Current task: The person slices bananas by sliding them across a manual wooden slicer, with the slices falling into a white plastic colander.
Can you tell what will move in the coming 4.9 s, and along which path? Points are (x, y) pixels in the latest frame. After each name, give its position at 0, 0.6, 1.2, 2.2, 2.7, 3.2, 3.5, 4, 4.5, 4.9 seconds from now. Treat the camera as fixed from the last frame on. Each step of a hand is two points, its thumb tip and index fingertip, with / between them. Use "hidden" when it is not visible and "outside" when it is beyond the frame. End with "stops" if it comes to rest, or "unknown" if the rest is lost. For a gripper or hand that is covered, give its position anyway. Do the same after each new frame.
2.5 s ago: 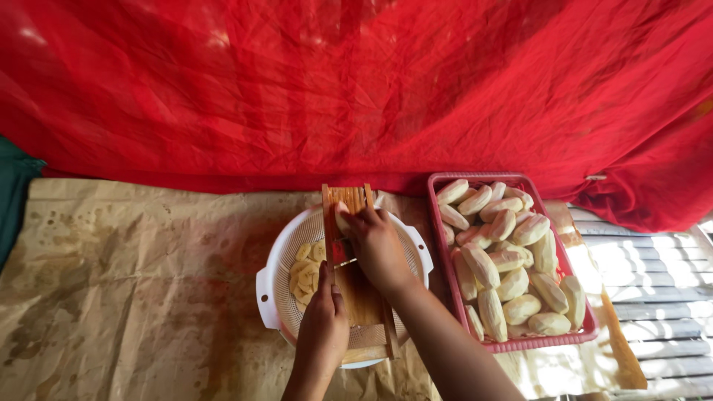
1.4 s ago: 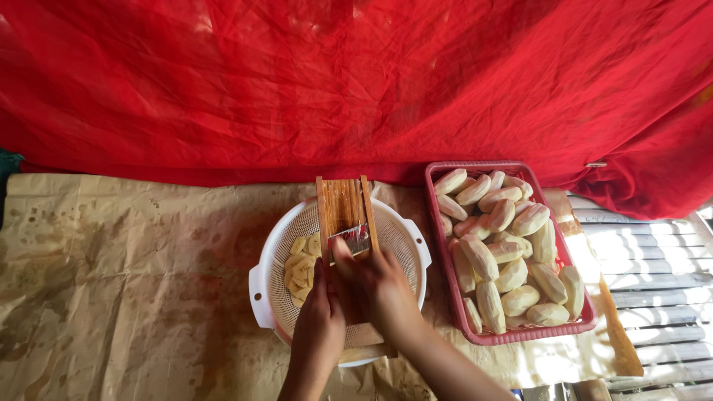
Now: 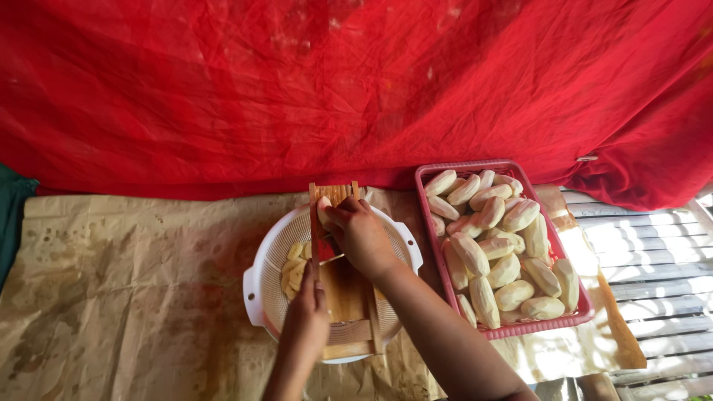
wooden mandoline slicer: (344, 272) (281, 269) (291, 277) (344, 264) (343, 258) (342, 262) stops
partly sliced peeled banana: (326, 212) (292, 197) (294, 209) (340, 274) (333, 223) (340, 277) (326, 212) (330, 214) (337, 260) (345, 278)
pile of banana slices: (297, 270) (348, 283) (352, 274) (291, 266) stops
left hand: (320, 284)/(311, 258) (251, 270)/(252, 250) (257, 282)/(262, 261) (322, 284)/(308, 261) stops
right hand: (328, 227)/(323, 210) (361, 265)/(354, 255) (370, 253)/(359, 244) (352, 305)/(340, 274) (342, 247)/(330, 228) (348, 310)/(335, 284) (332, 228)/(323, 209) (335, 231)/(327, 211) (339, 291)/(333, 266) (350, 306)/(339, 279)

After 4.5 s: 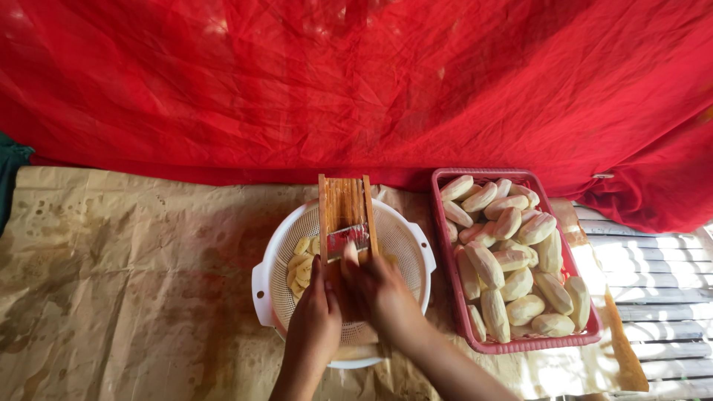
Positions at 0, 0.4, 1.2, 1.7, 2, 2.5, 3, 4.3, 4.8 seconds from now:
wooden mandoline slicer: (351, 265) (356, 263) (352, 264) (332, 256) (312, 255) (301, 261) (344, 268) (348, 267) (348, 263)
partly sliced peeled banana: (350, 258) (357, 279) (347, 254) (340, 227) (323, 222) (309, 229) (352, 242) (346, 290) (347, 230)
pile of banana slices: (304, 265) (304, 265) (304, 265) (304, 265) (362, 278) (303, 260) stops
left hand: (330, 281)/(316, 254) (333, 280)/(318, 252) (331, 279)/(318, 252) (301, 262)/(300, 241) (275, 256)/(283, 231) (266, 269)/(270, 244) (321, 279)/(313, 252) stops
right hand: (350, 292)/(345, 265) (360, 309)/(350, 279) (354, 284)/(345, 257) (391, 225)/(385, 207) (367, 275)/(366, 261) (384, 266)/(384, 257) (360, 256)/(347, 221) (347, 308)/(334, 270) (349, 254)/(339, 223)

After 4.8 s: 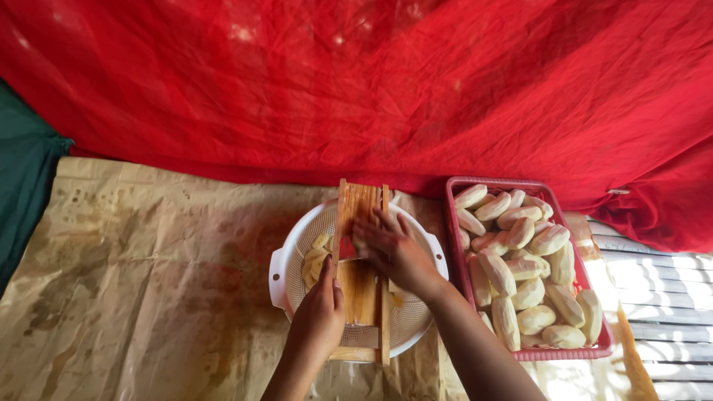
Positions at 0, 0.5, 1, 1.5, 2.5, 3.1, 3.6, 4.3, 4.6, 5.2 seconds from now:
partly sliced peeled banana: (361, 239) (359, 241) (362, 292) (361, 239) (361, 286) (361, 284) (360, 245) (368, 276) stops
left hand: (337, 287)/(327, 261) (338, 290)/(327, 262) (339, 290)/(328, 262) (336, 293)/(325, 267) (337, 289)/(327, 262) (337, 290)/(326, 264) (336, 288)/(325, 264) (339, 292)/(326, 255) (357, 304)/(355, 282) (349, 286)/(349, 275)
right hand: (362, 262)/(353, 232) (362, 258)/(351, 231) (360, 310)/(353, 283) (358, 257)/(356, 234) (364, 303)/(357, 278) (360, 300)/(354, 275) (358, 253)/(357, 231) (370, 290)/(365, 269) stops

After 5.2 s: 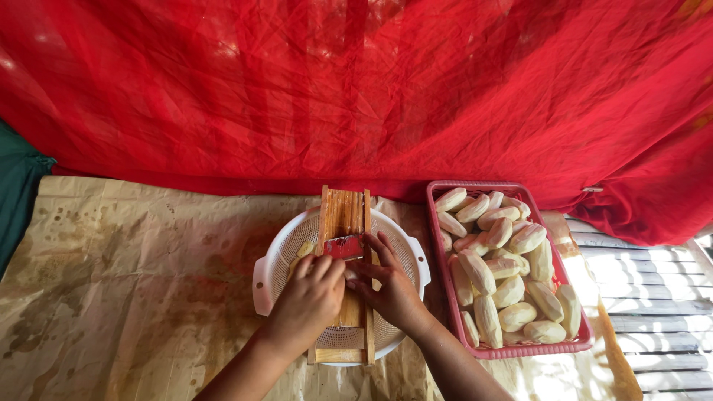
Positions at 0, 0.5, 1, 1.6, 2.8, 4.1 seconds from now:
partly sliced peeled banana: (351, 274) (351, 275) (349, 274) (351, 273) (355, 250) (345, 268)
left hand: (333, 284)/(333, 273) (328, 289)/(327, 283) (329, 263)/(331, 253) (331, 259)/(329, 256) (327, 293)/(316, 273) (327, 287)/(316, 267)
right hand: (351, 286)/(347, 264) (348, 288)/(346, 266) (348, 290)/(346, 268) (347, 289)/(346, 267) (355, 264)/(353, 248) (344, 277)/(343, 261)

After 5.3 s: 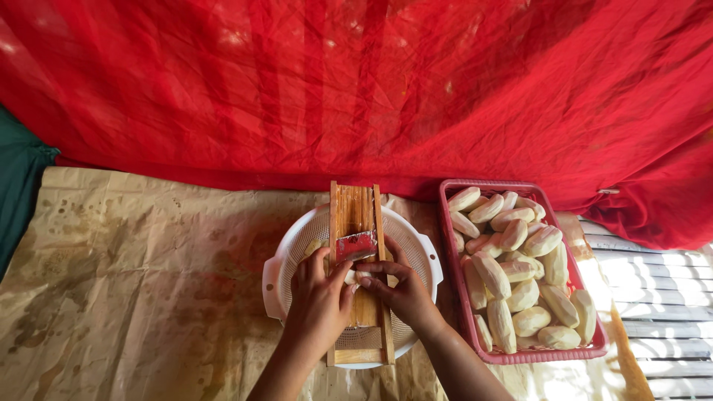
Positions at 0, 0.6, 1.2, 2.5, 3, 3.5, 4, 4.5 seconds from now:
partly sliced peeled banana: (360, 276) (358, 265) (358, 238) (361, 240) hidden hidden hidden hidden
left hand: (350, 288)/(345, 257) (358, 304)/(351, 282) (357, 303)/(338, 275) (356, 298)/(336, 271) (355, 298)/(336, 272) (354, 297)/(336, 271) (351, 296)/(335, 274) (339, 290)/(336, 270)
right hand: (362, 282)/(360, 268) (356, 269)/(355, 260) (353, 243)/(355, 233) (359, 245)/(363, 239) (362, 262)/(364, 257) (367, 231)/(368, 223) (377, 170)/(372, 164) (364, 311)/(355, 293)

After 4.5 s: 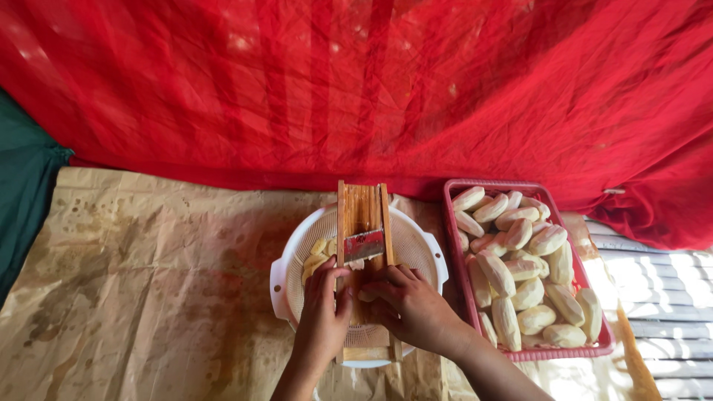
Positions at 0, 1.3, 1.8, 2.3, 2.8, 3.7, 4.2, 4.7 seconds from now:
whole peeled banana: (496, 273) (494, 267) (463, 267) (375, 261) (375, 261) (379, 261) (375, 237) (370, 217)
left hand: (349, 293)/(345, 273) (365, 328)/(364, 310) (352, 302)/(343, 265) (357, 301)/(339, 263) (361, 310)/(337, 268) (357, 312)/(336, 270) stops
right hand: (374, 313)/(365, 296) (483, 279)/(491, 248) (474, 271)/(469, 250) (366, 272)/(377, 231) (367, 271)/(382, 248) (370, 267)/(386, 248) (367, 245)/(383, 229) (364, 220)/(380, 204)

